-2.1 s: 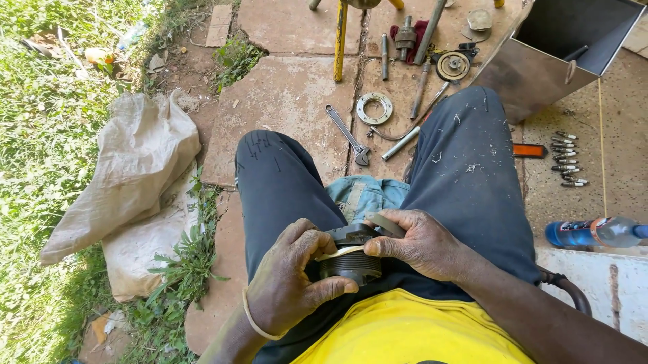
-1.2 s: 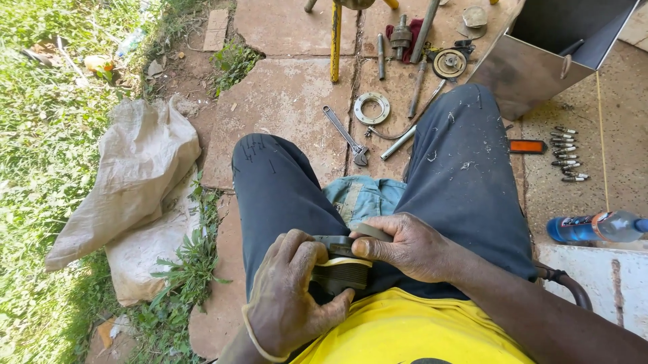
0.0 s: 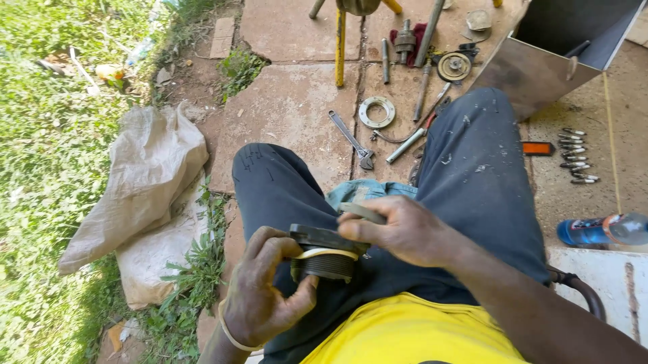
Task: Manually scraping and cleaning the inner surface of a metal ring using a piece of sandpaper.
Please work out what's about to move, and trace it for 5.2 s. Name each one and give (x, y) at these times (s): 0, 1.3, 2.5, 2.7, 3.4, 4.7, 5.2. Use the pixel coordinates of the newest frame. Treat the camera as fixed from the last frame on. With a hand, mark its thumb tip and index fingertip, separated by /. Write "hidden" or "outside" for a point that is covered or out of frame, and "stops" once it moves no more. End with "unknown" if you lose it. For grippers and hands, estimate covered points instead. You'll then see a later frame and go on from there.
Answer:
black threaded flanged housing: (327, 254) (334, 251) (340, 260) (334, 249) (324, 251) (330, 252) (331, 253)
pale brass-colored ring: (327, 254) (340, 249) (341, 261) (333, 248) stops
flat metal scraper blade: (363, 212) (369, 229) (354, 227) (364, 220) (362, 223) stops
left hand: (314, 286)/(303, 260) (333, 277)/(312, 253) (334, 285)/(322, 259) (326, 276)/(307, 255) (331, 275)/(305, 245) (315, 273)/(305, 251) (343, 287)/(310, 245)
right hand: (346, 232)/(341, 235) (353, 244)/(371, 246) (335, 249)/(365, 249) (352, 230)/(367, 246) (345, 243)/(346, 240) (354, 231)/(359, 243) (351, 239)/(352, 246)

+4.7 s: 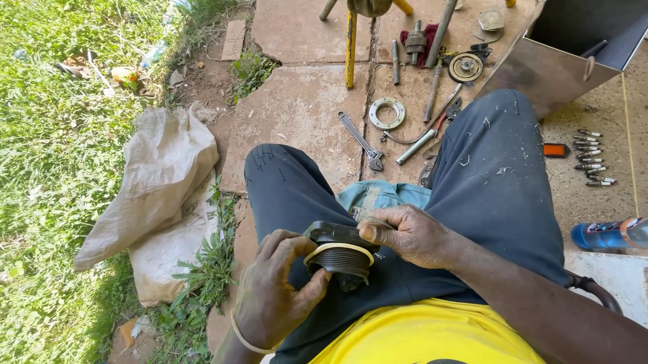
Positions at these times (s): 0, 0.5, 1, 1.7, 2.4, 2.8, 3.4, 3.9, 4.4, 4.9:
black threaded flanged housing: (339, 255) (342, 255) (343, 258) (342, 252) (342, 245) (347, 246) (345, 229) (331, 290) stops
pale brass-colored ring: (339, 252) (338, 254) (342, 268) (343, 265) (348, 250) (348, 250) (341, 232) (335, 234) (337, 227) (336, 226)
flat metal scraper blade: (377, 223) (374, 227) (373, 228) (371, 217) (371, 213) (376, 209) (375, 193) (376, 195) (377, 198) (378, 201)
left hand: (323, 275)/(313, 253) (352, 290)/(319, 247) (354, 288)/(322, 272) (342, 277)/(327, 254) (327, 259)/(314, 256) (328, 251)/(316, 252) (325, 243)/(320, 234) (303, 238)/(299, 215) (307, 234)/(304, 223) (295, 230)/(296, 219)
right hand: (363, 233)/(367, 245) (360, 241)/(360, 248) (357, 244)/(358, 250) (355, 228)/(364, 245) (350, 224)/(375, 235) (356, 214)/(385, 231) (365, 199)/(368, 211) (343, 225)/(332, 249) (351, 224)/(338, 231) (371, 206)/(361, 222)

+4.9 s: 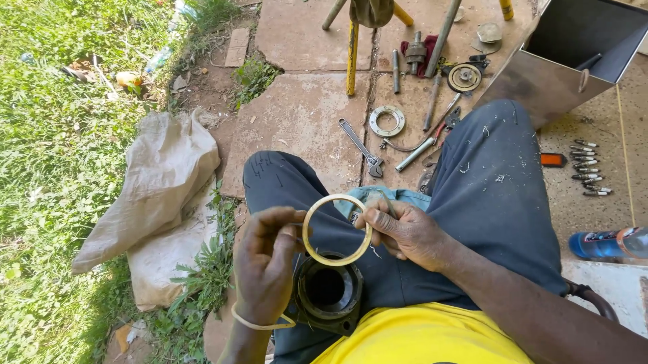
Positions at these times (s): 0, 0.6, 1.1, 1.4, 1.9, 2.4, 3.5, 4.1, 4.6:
pale brass-colored ring: (337, 231) (354, 240) (347, 241) (340, 234) (345, 241) (336, 252) (344, 220) (348, 226) (377, 197)
flat metal scraper blade: (379, 207) (407, 203) (419, 190) (396, 207) (378, 207) (366, 223) (385, 208) (386, 210) (411, 183)
left hand: (297, 233)/(299, 222) (333, 242)/(334, 220) (327, 237)/(331, 231) (308, 228)/(312, 224) (300, 225)/(319, 228) (326, 233)/(327, 220) (313, 228)/(319, 219) (309, 220)/(325, 224) (327, 271)/(337, 253)
right hand: (372, 212)/(362, 227) (375, 223)/(364, 205) (392, 201)/(385, 201) (398, 193)/(371, 203) (375, 216)/(362, 234) (363, 232)/(360, 260) (378, 226)/(372, 228) (378, 228)/(373, 229) (400, 198)/(408, 206)

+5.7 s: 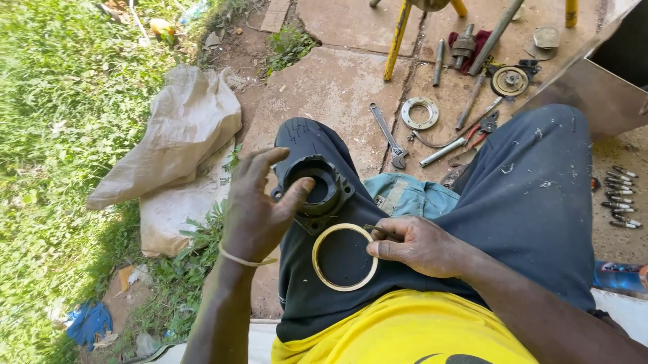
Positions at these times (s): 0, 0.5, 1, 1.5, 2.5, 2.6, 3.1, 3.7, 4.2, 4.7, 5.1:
black threaded flanged housing: (314, 190) (304, 169) (291, 168) stops
pale brass-colored ring: (345, 257) (333, 252) (346, 243) (341, 256) (336, 261) stops
flat metal scraper blade: (377, 231) (364, 220) (385, 218) (363, 231) (323, 245) (325, 243) (326, 246) (330, 240) (329, 240) (328, 240) (323, 244)
left hand: (309, 180)/(285, 147) (320, 187)/(296, 145) (314, 222)/(309, 215) (331, 290)/(323, 224) (343, 300)/(320, 230) (344, 300)/(320, 230) (342, 299)/(318, 229) (344, 300)/(322, 229) stops
right hand: (368, 249)/(370, 254) (357, 235)/(358, 242) (371, 231)/(373, 239) (377, 229)/(368, 232) (336, 252)/(332, 245) (337, 250)/(338, 246) (328, 251)/(317, 250) (328, 246)/(326, 238) (326, 241)/(323, 235) (322, 246)/(320, 239) (322, 249)/(318, 242)

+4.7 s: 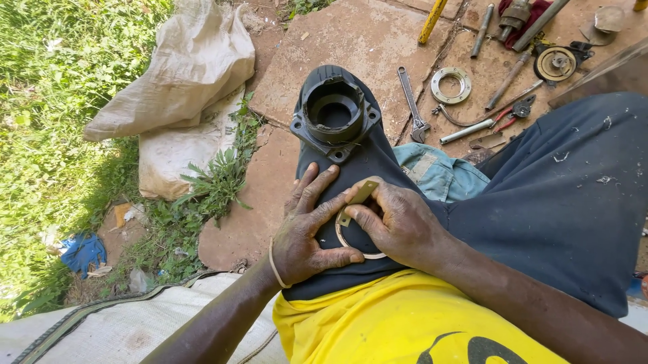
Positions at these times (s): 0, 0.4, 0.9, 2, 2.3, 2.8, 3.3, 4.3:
flat metal scraper blade: (357, 202) (353, 205) (353, 213) (350, 211) (349, 226) (377, 196) stops
right hand: (350, 207)/(348, 199) (351, 210)/(347, 203) (346, 222)/(345, 215) (345, 226)/(339, 220) (345, 236)/(345, 228) (364, 200)/(370, 189) (357, 208)/(360, 201) (361, 203)/(365, 198)

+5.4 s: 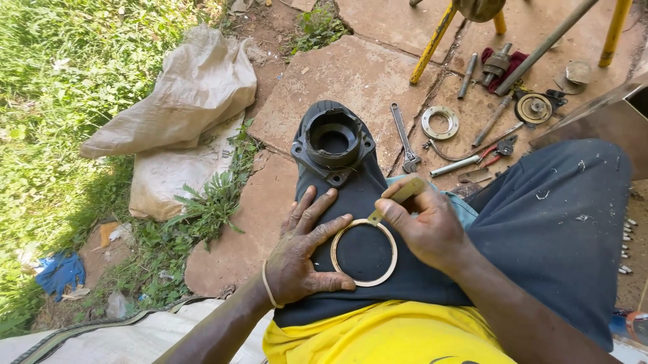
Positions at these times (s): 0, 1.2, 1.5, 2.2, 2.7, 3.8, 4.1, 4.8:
flat metal scraper blade: (396, 200) (361, 211) (356, 213) (348, 227) (346, 231) (349, 245) (348, 235) (348, 247)
left hand: (352, 296)/(351, 222) (358, 278)/(340, 216) stops
right hand: (380, 211)/(385, 200) (353, 220)/(353, 210) (354, 218)/(355, 209) (343, 239)/(341, 231) (346, 236)/(342, 223) (350, 248)/(344, 243) (346, 236)/(339, 232) (343, 249)/(337, 243)

